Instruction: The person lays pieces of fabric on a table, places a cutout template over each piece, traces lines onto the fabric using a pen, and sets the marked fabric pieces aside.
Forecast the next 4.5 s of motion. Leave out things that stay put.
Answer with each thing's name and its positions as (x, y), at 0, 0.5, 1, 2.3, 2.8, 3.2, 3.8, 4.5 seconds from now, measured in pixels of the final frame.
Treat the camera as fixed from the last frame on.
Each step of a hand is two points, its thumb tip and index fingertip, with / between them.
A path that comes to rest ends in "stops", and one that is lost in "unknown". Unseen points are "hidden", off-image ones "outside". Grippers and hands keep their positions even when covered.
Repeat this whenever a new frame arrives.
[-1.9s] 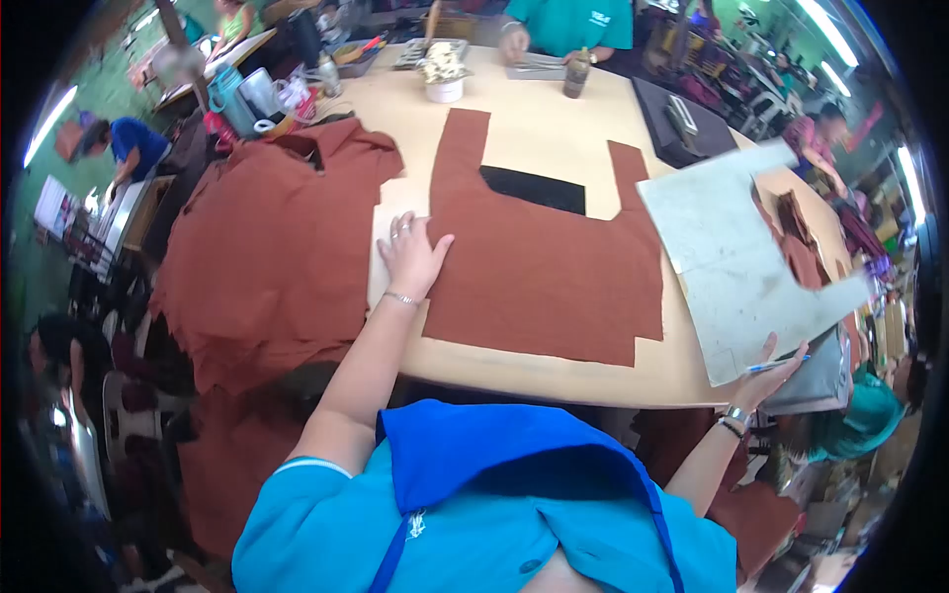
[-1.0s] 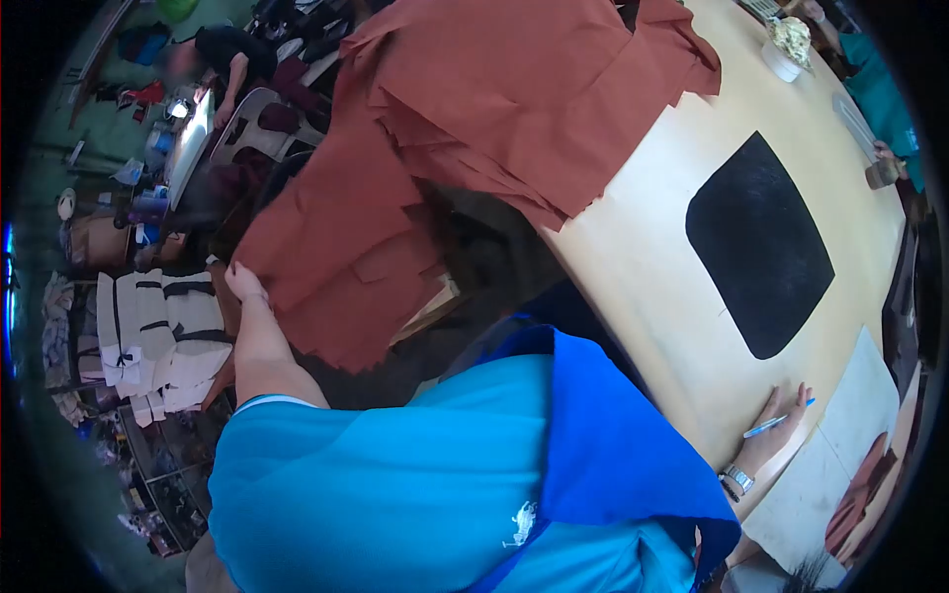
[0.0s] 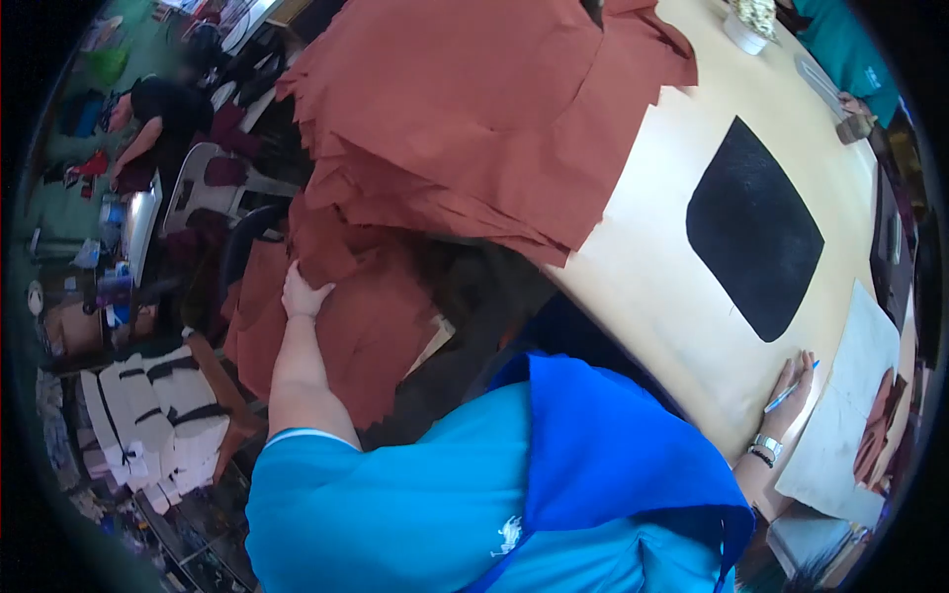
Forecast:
blue ballpoint pen: (790, 387) (788, 387) (789, 386) (764, 398) (813, 457) hidden hidden (892, 362)
rust-brown fabric piece: (353, 319) (420, 360) stops
rust-brown fabric piece: (467, 111) (467, 111) (530, 65) (744, 277) (803, 348) (837, 436) (825, 398) (895, 231)
left hand: (333, 286)/(296, 256) (448, 195)/(437, 131) (609, 125)/(595, 113) (696, 323)/(730, 325) (791, 376)/(799, 362) (845, 328)/(852, 330) (841, 142)/(821, 129) (815, 113)/(815, 108)
right hand: (793, 364)/(805, 354) (792, 365)/(805, 354) (791, 367)/(807, 359) (750, 383)/(779, 365) (820, 426)/(830, 423) unknown

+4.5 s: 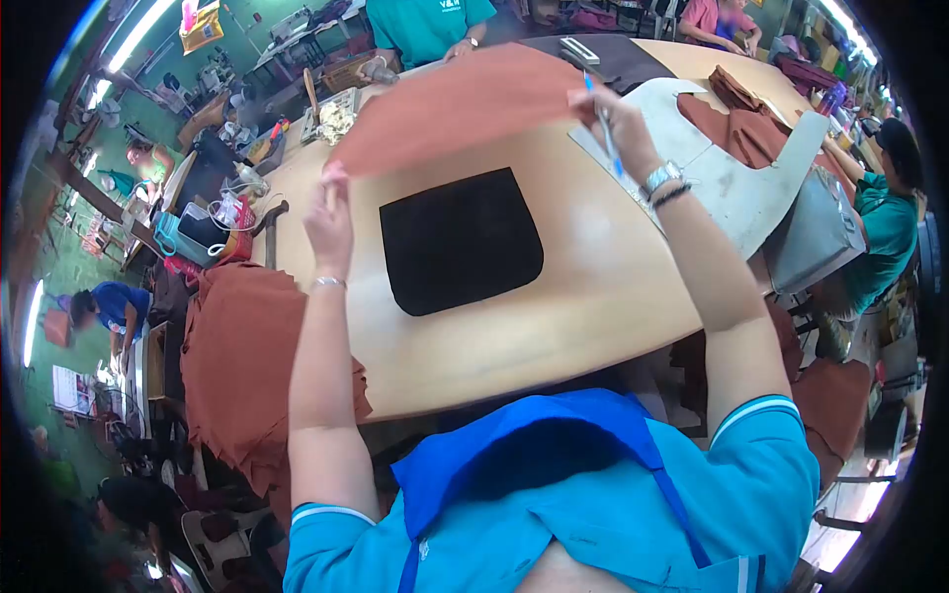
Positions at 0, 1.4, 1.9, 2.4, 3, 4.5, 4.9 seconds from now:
pale cutout template: (712, 170) (676, 165) (633, 107) (494, 256) (504, 268) (512, 275) (512, 275)
blue ballpoint pen: (603, 125) (776, 230) (738, 224) (683, 217) (646, 252) (641, 244) (658, 252)
rust-brown fabric piece: (467, 107) (501, 280) (508, 362) stops
left hand: (344, 180)/(344, 175) (435, 378)/(424, 370) (423, 290)/(433, 278) (382, 302)/(364, 283) (394, 309)/(374, 290) (395, 315)/(375, 296) (382, 314)/(371, 297)
right hand: (580, 115)/(574, 106) (748, 200)/(750, 193) (724, 52)/(707, 36) (632, 212)/(627, 197) (618, 257)/(630, 233) (619, 254)/(628, 232) (629, 250)/(635, 233)

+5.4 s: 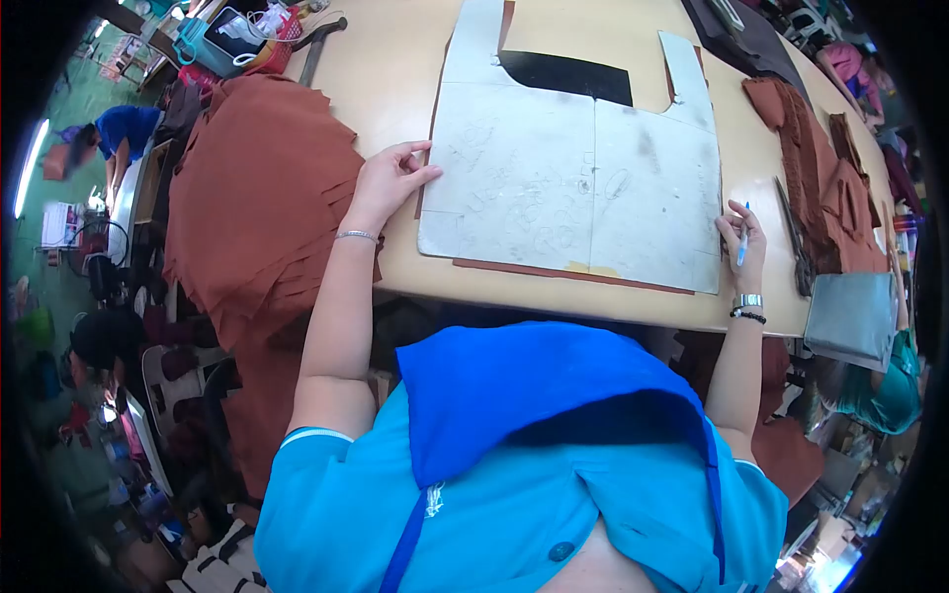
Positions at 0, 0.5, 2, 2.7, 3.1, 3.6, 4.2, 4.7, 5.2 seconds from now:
pale cutout template: (581, 181) (578, 189) (582, 198) (563, 199) (568, 193) (587, 188) (588, 189) (589, 190) (584, 198)
blue ballpoint pen: (743, 237) (763, 241) (636, 112) (545, 62) (543, 65) (723, 122) (714, 123) (739, 138) (746, 228)
left hand: (437, 172)/(427, 147) (449, 140)/(439, 121) (564, 137)/(554, 104) (554, 141)/(521, 88) (552, 141)/(524, 84) (553, 139)/(528, 92) unknown
right hand: (718, 218)/(728, 202) (753, 207)/(746, 199) (612, 103)/(615, 105) (516, 64)/(518, 66) (512, 67)/(515, 65) (697, 106)/(697, 108) (689, 110)/(691, 111) (717, 112)/(714, 115) (728, 204)/(733, 202)

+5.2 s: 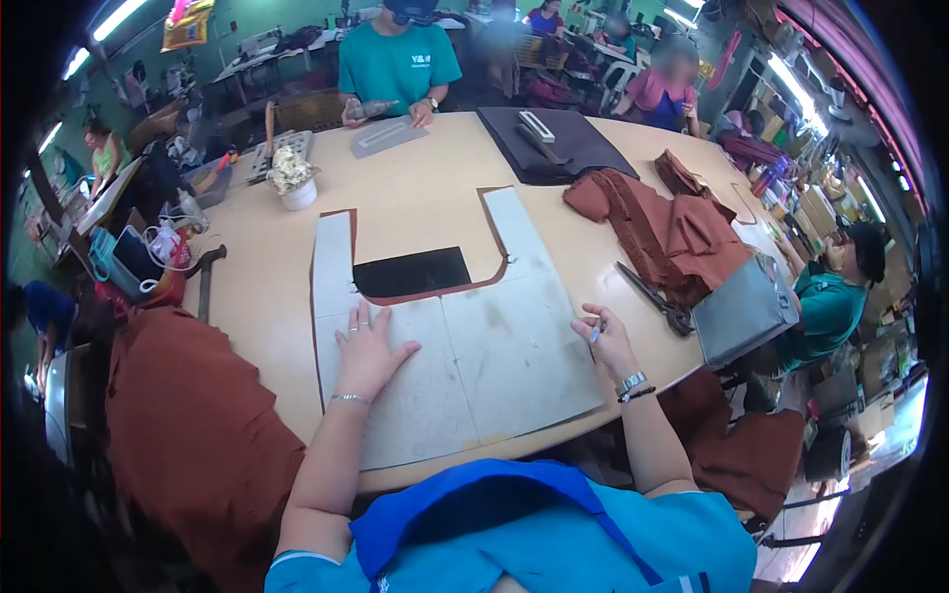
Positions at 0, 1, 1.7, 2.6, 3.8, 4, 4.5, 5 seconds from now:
pale cutout template: (457, 371) (633, 241) (643, 246) stops
blue ballpoint pen: (598, 329) (665, 313) (600, 325) (596, 320) (597, 317) (607, 329) (509, 339) (736, 334)
rust-brown fabric piece: (430, 295) (430, 295) (439, 359) outside outside stops
rust-brown fabric piece: (193, 423) (193, 423) (193, 423) (193, 423) (191, 416) (179, 389) (407, 347) (484, 473)
left hand: (415, 349)/(384, 311) outside (325, 332)/(315, 331) unknown
right hand: (573, 321)/(580, 314) (670, 294)/(676, 285) (590, 300)/(587, 294) (579, 306)/(579, 298) (583, 304)/(581, 295) (593, 304)/(586, 295) (488, 347)/(476, 332) (707, 369)/(697, 350)

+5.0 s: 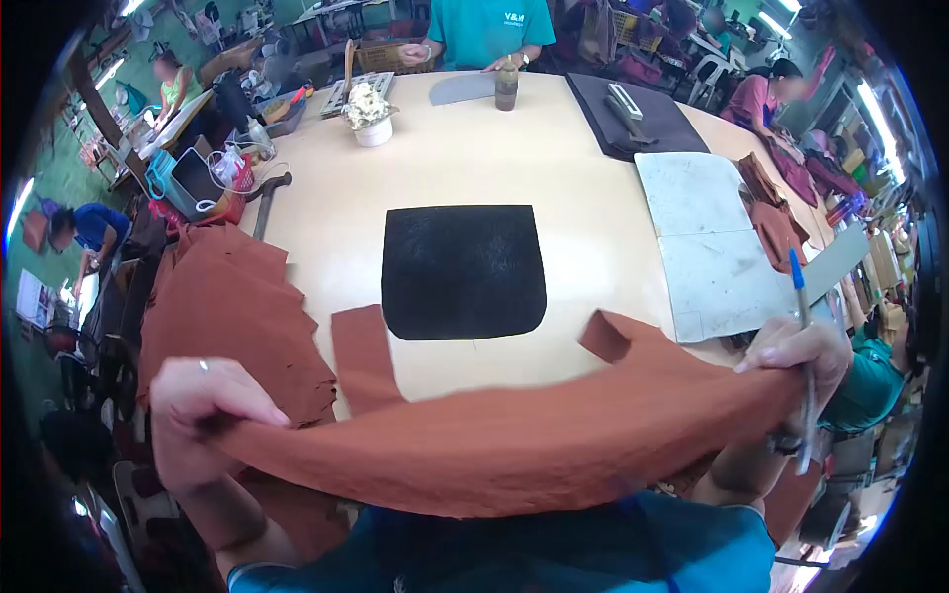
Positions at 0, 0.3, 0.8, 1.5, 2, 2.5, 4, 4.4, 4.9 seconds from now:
pale cutout template: (712, 249) (712, 249) (712, 249) (712, 249) (711, 247) (717, 176) (503, 321) stops
blue ballpoint pen: (804, 356) (657, 200) (676, 182) (628, 360) (738, 330) hidden (641, 308) (639, 304) (650, 312)
rust-brown fabric piece: (512, 445) (510, 278) (504, 127) (496, 305) (495, 324) (473, 408) stops
left hand: (275, 436)/(274, 422) (370, 192)/(372, 193) (362, 177)/(365, 162) (396, 385)/(405, 373) (417, 412)/(409, 400) (387, 327)/(387, 313) (385, 316)/(362, 288) stops
right hand: (767, 386)/(762, 362) (647, 198)/(633, 190) (655, 174)/(647, 150) (618, 355)/(610, 348) (732, 309)/(740, 316) (787, 194)/(783, 175) (611, 310)/(633, 289) (613, 308)/(630, 290) (625, 308)/(636, 292)

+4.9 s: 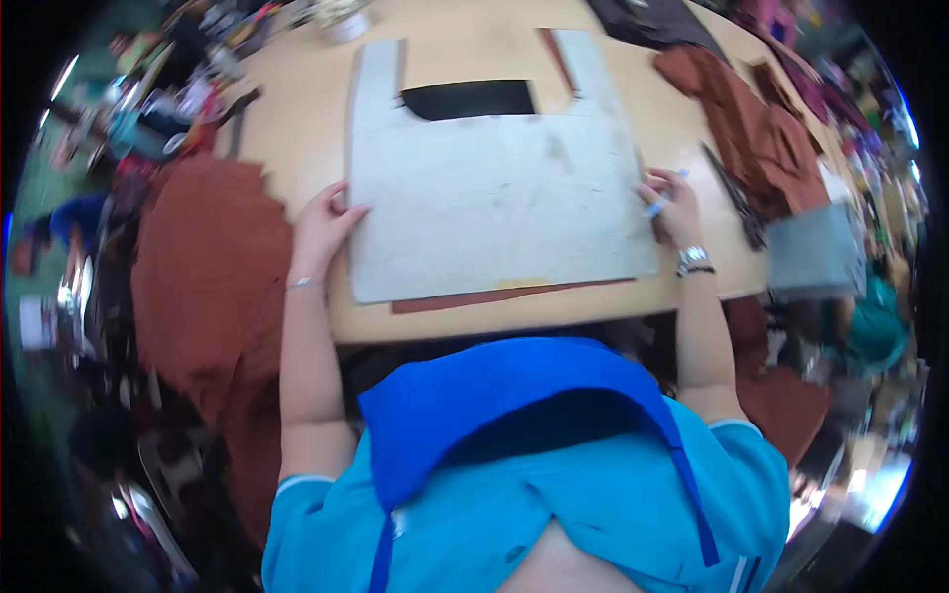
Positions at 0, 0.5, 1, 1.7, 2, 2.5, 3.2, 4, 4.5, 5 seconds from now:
pale cutout template: (497, 200) (500, 200) (505, 191) (503, 185) (502, 182) (489, 179) (459, 182) (507, 180) (508, 180) (514, 187)
blue ballpoint pen: (664, 196) (667, 193) (652, 172) (540, 116) (535, 123) (533, 107) (439, 97) (619, 104) (616, 104) (649, 160)
left hand: (365, 209)/(346, 186) (367, 210)/(346, 188) (477, 149)/(470, 111) (484, 157)/(475, 121) (479, 160)/(473, 126) (452, 174)/(421, 127) (451, 175)/(416, 121) (455, 175)/(425, 125) stops
right hand: (638, 189)/(648, 173) (642, 186)/(648, 171) (652, 148)/(623, 146) (510, 116)/(514, 116) (509, 120)/(512, 120) (502, 104)/(502, 106) (408, 110)/(410, 109) (592, 99)/(594, 103) (589, 100)/(591, 103) (637, 139)/(634, 138)

